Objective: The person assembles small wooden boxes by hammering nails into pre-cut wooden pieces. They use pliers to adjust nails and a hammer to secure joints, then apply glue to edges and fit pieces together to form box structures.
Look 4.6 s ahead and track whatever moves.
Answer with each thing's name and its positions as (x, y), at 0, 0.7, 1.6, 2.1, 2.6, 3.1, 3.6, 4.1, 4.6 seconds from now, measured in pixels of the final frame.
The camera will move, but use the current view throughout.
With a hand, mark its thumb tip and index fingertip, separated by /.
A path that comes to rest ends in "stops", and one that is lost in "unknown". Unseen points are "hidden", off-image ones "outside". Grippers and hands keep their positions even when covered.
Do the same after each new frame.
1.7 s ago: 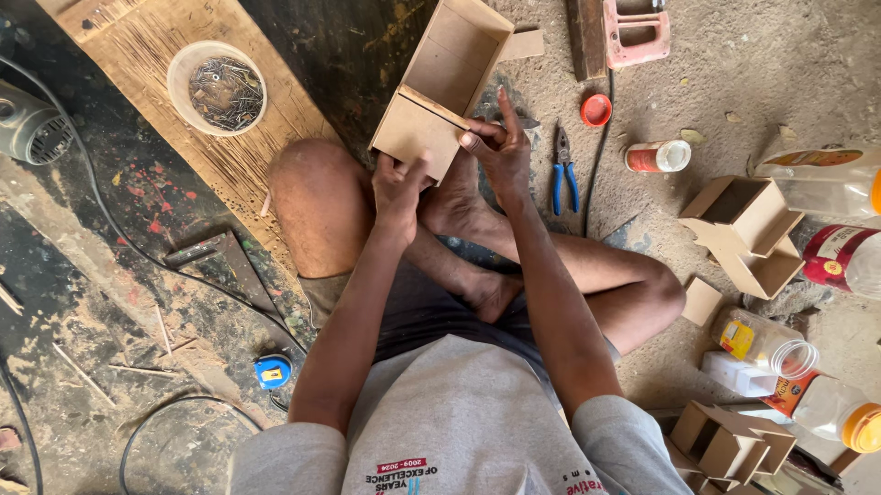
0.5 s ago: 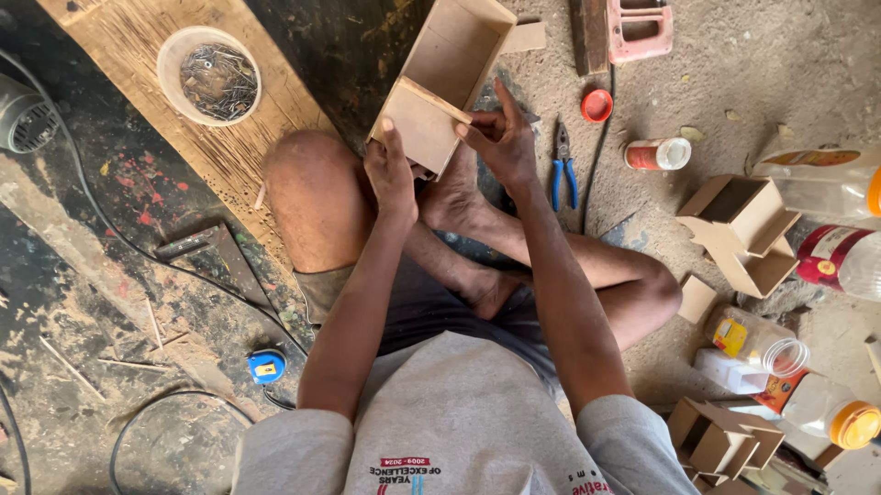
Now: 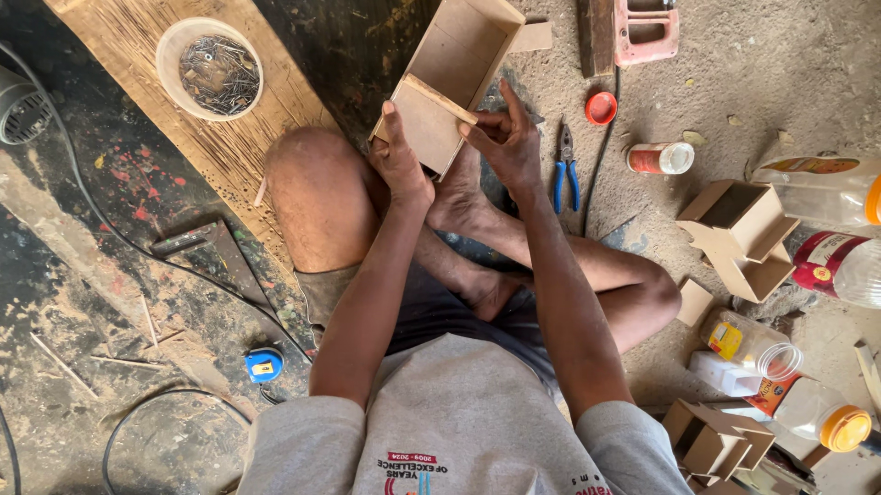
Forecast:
left hand: (386, 105)/(405, 104) (385, 104)/(403, 99) (390, 103)/(406, 100) (396, 102)/(404, 98) (393, 101)/(399, 98) (432, 121)/(411, 105) (427, 119)/(413, 103) (383, 111)/(397, 101) (374, 96)/(390, 114)
right hand: (465, 128)/(506, 81) (461, 126)/(505, 82) (430, 105)/(454, 49) (407, 91)/(416, 70) (399, 93)/(413, 71) (445, 125)/(441, 92) (442, 126)/(441, 92) (436, 121)/(437, 88) (428, 122)/(426, 90)

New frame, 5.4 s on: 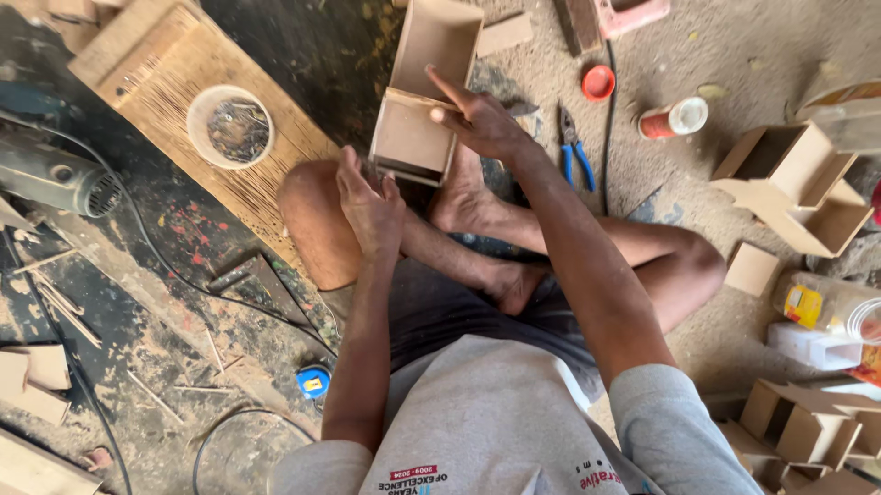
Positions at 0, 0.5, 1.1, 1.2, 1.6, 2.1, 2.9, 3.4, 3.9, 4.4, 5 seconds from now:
small wooden box with compartments: (428, 94) (427, 136) (453, 205) (453, 213) (449, 221) (455, 223) (456, 224) (439, 225) (417, 222) (409, 222) (406, 222)
left hand: (388, 175)/(349, 145) (375, 149)/(374, 146) (404, 211)/(398, 187) (407, 216)/(399, 194) (412, 226)/(399, 203) (427, 226)/(407, 200) (417, 228)/(404, 202) (383, 219)/(392, 202) (368, 195)/(368, 189) (359, 201)/(359, 194) (351, 202)/(355, 189)
right hand: (429, 117)/(426, 67) (463, 70)/(467, 15) (492, 133)/(496, 86) (491, 143)/(495, 95) (488, 158)/(489, 110) (493, 162)/(491, 114) (491, 163)/(490, 118) (468, 169)/(466, 118) (443, 169)/(446, 114) (435, 169)/(438, 114) (432, 168)/(435, 113)

